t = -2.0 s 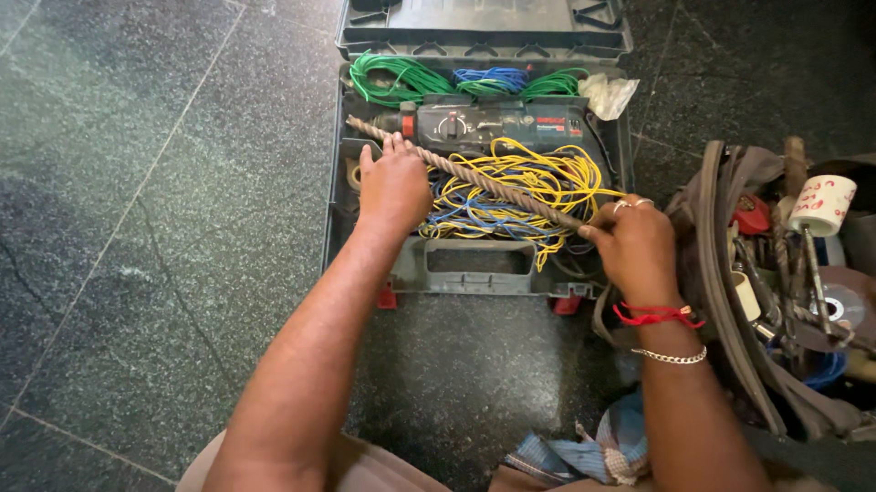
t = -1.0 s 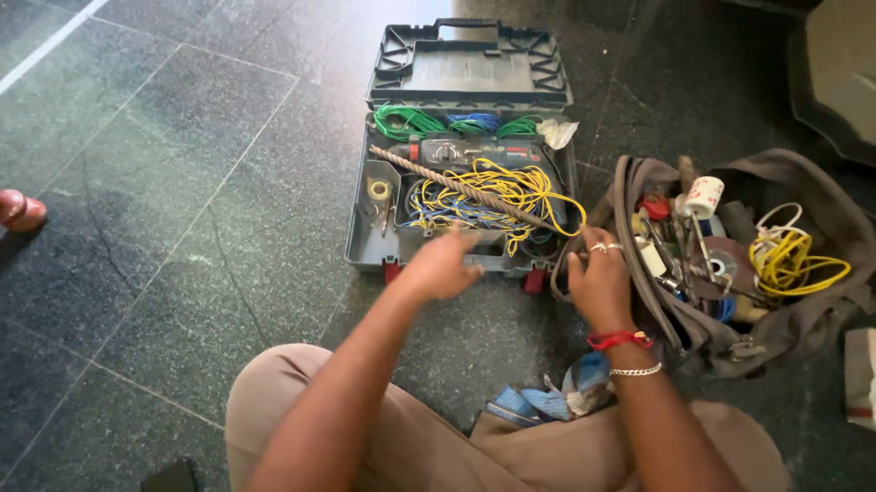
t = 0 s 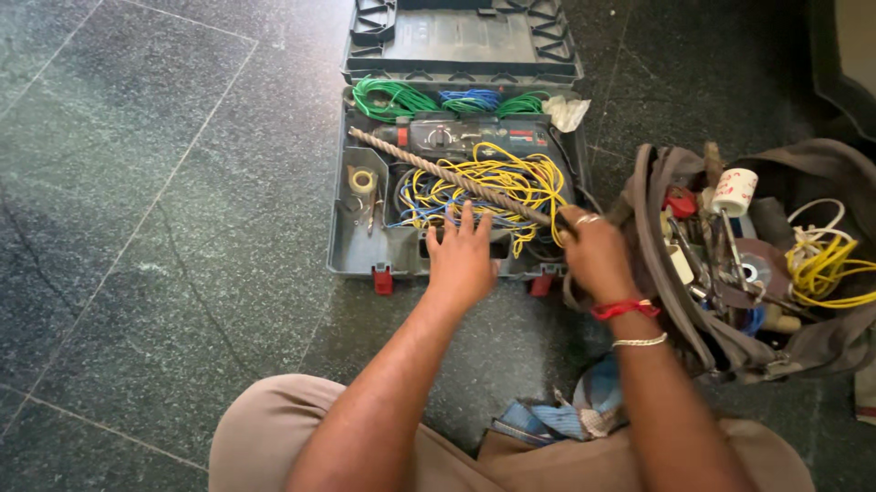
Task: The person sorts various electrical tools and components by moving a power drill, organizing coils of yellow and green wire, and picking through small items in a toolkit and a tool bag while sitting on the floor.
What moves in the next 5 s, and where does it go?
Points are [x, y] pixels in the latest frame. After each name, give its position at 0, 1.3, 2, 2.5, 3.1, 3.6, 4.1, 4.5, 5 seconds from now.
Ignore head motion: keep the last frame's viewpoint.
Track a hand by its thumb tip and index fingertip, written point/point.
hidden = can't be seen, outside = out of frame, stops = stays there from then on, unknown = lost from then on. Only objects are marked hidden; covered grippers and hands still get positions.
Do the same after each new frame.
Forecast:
thick steel drill bit: hidden hidden hidden hidden [697, 204] [417, 215] [400, 215] [390, 214] [390, 214]
left hand: [493, 267]/[484, 210] [505, 263]/[490, 212] [555, 273]/[552, 233] [623, 284]/[633, 246] [618, 273]/[618, 257] [435, 203]/[473, 181] [475, 184]/[522, 175] [534, 194]/[568, 193] [658, 280]/[656, 243]
right hand: [567, 231]/[570, 205] [578, 229]/[592, 193] [715, 229]/[719, 215] [680, 240]/[683, 228] [719, 205]/[731, 191] [409, 184]/[412, 184] [369, 192]/[386, 175] [526, 197]/[538, 175] [740, 222]/[752, 218]

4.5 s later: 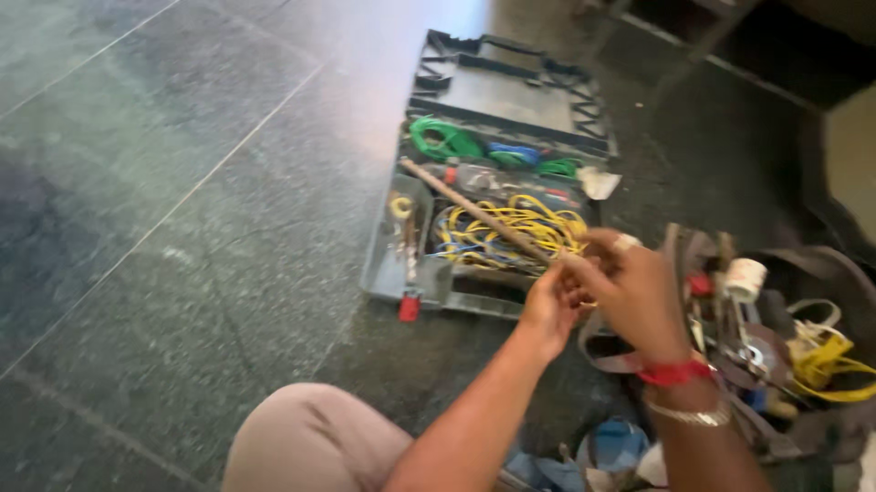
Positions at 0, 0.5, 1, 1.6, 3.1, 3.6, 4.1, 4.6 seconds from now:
slim twist drill bit: hidden hidden hidden [615, 241] hidden hidden hidden [421, 244]
medium steel drill bit: hidden hidden hidden hidden hidden hidden [771, 296] [462, 249]
left hand: [562, 259]/[592, 263] [684, 361]/[680, 324] [674, 354]/[669, 324] [525, 243]/[543, 237] [654, 319]/[663, 319] [648, 323]/[657, 323] [633, 303]/[644, 305] [573, 280]/[621, 292]
right hand: [568, 261]/[579, 242] [752, 314]/[762, 312] [707, 340]/[735, 335] [633, 284]/[625, 290] [769, 336]/[784, 334] [741, 329]/[758, 326] [768, 303]/[773, 306] [465, 249]/[468, 262]

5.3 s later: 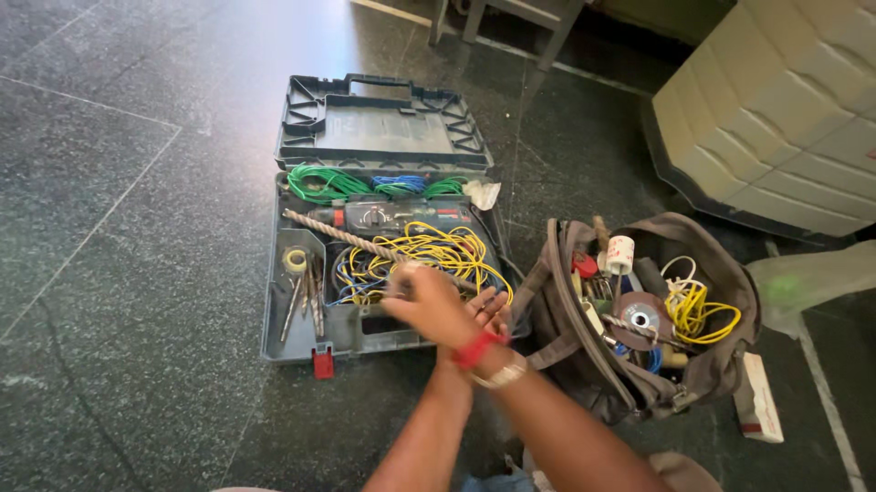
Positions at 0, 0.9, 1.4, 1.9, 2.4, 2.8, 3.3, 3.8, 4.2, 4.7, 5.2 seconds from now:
shiny silver drill bit: [638, 329] [655, 292] [665, 271] [508, 300] [296, 274] [284, 300] stops
thin dark drill bit: hidden hidden hidden hidden hidden hidden hidden hidden hidden [630, 311] [387, 342]
left hand: [453, 293]/[492, 286] [479, 292]/[531, 303] [481, 291]/[533, 301] [470, 293]/[506, 298] [445, 293]/[492, 294] [445, 288]/[491, 293] [492, 305]/[518, 308] [496, 306]/[524, 314] [500, 306]/[525, 315] [493, 302]/[517, 308] [446, 301]/[488, 302]
right hand: [386, 301]/[395, 296] [614, 321]/[616, 308] [659, 278]/[664, 261] [508, 276]/[505, 272] [289, 271]/[306, 267] [281, 280]/[301, 273] [579, 288]/[581, 280] [592, 286]/[613, 297] [588, 287]/[602, 296] [615, 282]/[612, 296] [403, 361]/[409, 373]

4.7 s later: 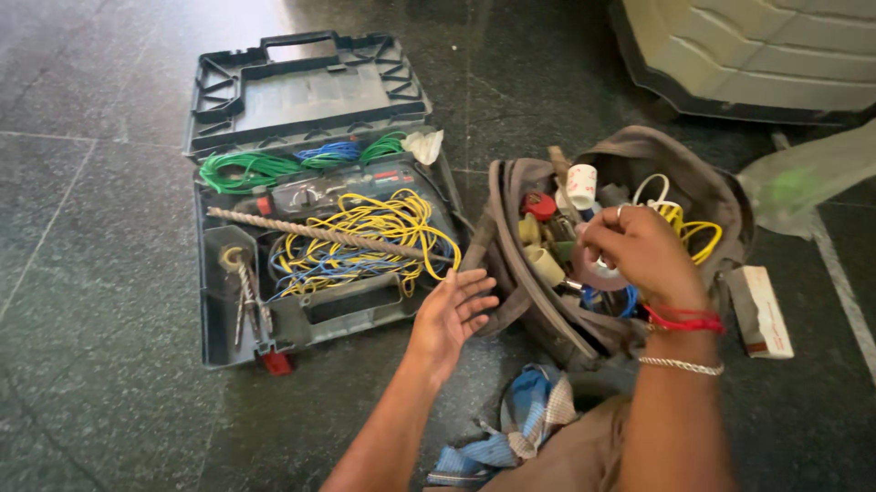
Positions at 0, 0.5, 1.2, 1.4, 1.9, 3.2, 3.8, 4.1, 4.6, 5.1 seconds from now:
thin dark drill bit: [598, 262] [331, 335] [224, 328] [224, 328] hidden hidden hidden hidden hidden hidden
short metal socket bit with green band: hidden hidden hidden hidden [568, 287] [576, 273] [460, 294] [486, 297] [290, 278] [235, 304]
left hand: [449, 272]/[482, 273] [405, 277]/[451, 271] [403, 274]/[448, 269] [403, 272]/[449, 268] [421, 268]/[472, 267] [464, 284]/[496, 272] [447, 279]/[465, 280] [474, 285]/[493, 277] [273, 272]/[291, 260] [215, 314]/[248, 277]
right hand: [582, 231]/[582, 246] [355, 351]/[367, 360] [276, 355]/[294, 342] [445, 317]/[444, 309] [571, 295]/[579, 279] [587, 281]/[597, 281] [571, 247]/[583, 241] [552, 257]/[559, 246] [548, 260]/[557, 251] [558, 251]/[567, 245]

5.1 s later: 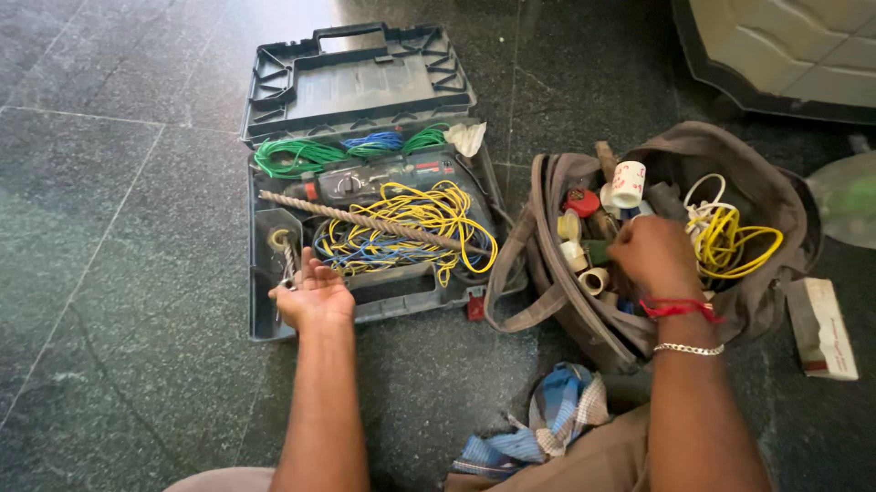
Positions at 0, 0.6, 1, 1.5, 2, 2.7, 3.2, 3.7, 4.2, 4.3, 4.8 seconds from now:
short metal socket bit with green band: [287, 284] [287, 320] stops
thin rusty pointed bit: hidden [541, 261] [533, 247] [546, 251] [313, 292] [300, 258] [282, 295] stops
left hand: [269, 293]/[300, 260] [545, 287]/[556, 270] [538, 292]/[543, 290] [546, 318]/[531, 287] [463, 256]/[492, 252] [439, 245]/[477, 244] [442, 253]/[469, 249] [458, 260]/[493, 259] [469, 261]/[502, 263] [473, 263]/[505, 266] [606, 368]/[616, 298]
right hand: [609, 251]/[618, 245] [540, 251]/[543, 249] [537, 245]/[542, 236] [549, 237]/[546, 227] [342, 292]/[332, 295] [290, 276]/[292, 257] [399, 310]/[395, 285] [668, 222]/[675, 204] [627, 244]/[631, 222] [636, 247]/[639, 223] [666, 268]/[676, 252]

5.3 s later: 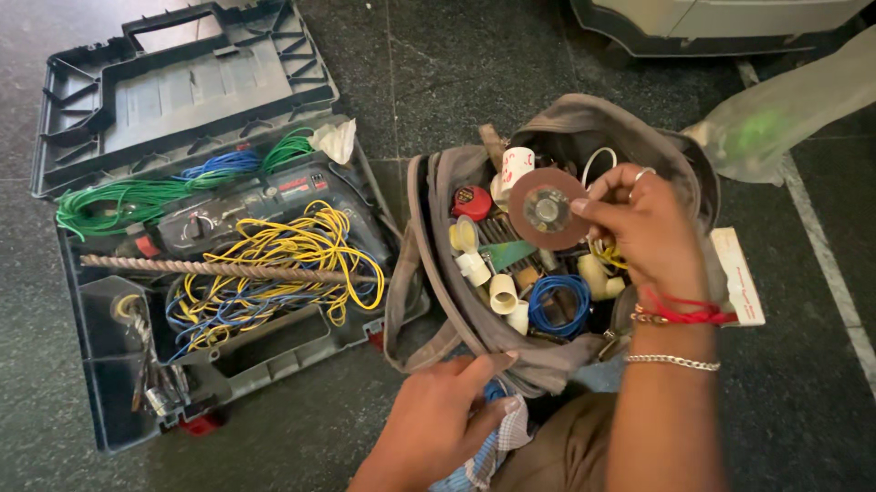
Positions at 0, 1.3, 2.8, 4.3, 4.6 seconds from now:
brown grinding disc: [549, 208] [560, 309] [554, 301] stops
left hand: [509, 411]/[512, 356] [504, 404]/[506, 350] [498, 403]/[504, 355] [134, 353]/[144, 350] [128, 359]/[134, 358]
right hand: [580, 200]/[596, 195] [579, 273]/[581, 266] [569, 287]/[567, 281] [307, 391]/[323, 373] [316, 387]/[331, 361]

